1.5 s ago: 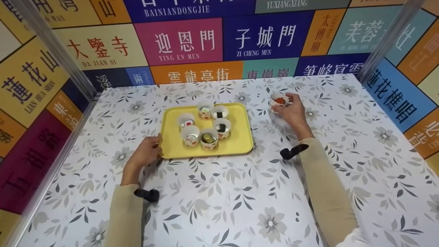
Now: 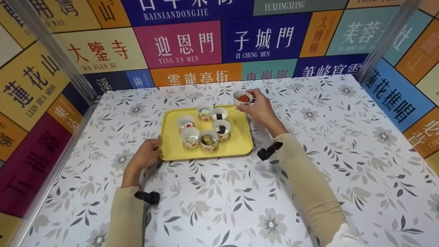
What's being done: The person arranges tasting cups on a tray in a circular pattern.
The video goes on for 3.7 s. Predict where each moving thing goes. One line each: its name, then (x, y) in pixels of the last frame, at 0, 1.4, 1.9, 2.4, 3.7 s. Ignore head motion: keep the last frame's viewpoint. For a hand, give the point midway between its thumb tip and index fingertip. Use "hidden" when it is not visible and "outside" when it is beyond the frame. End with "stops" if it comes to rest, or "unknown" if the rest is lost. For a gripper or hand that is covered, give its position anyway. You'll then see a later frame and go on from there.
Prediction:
paper tasting cup with orange-red food: (243, 99) (204, 99) (192, 100) (188, 104) (189, 112)
right hand: (247, 96) (207, 95) (195, 98) (191, 101) (194, 105)

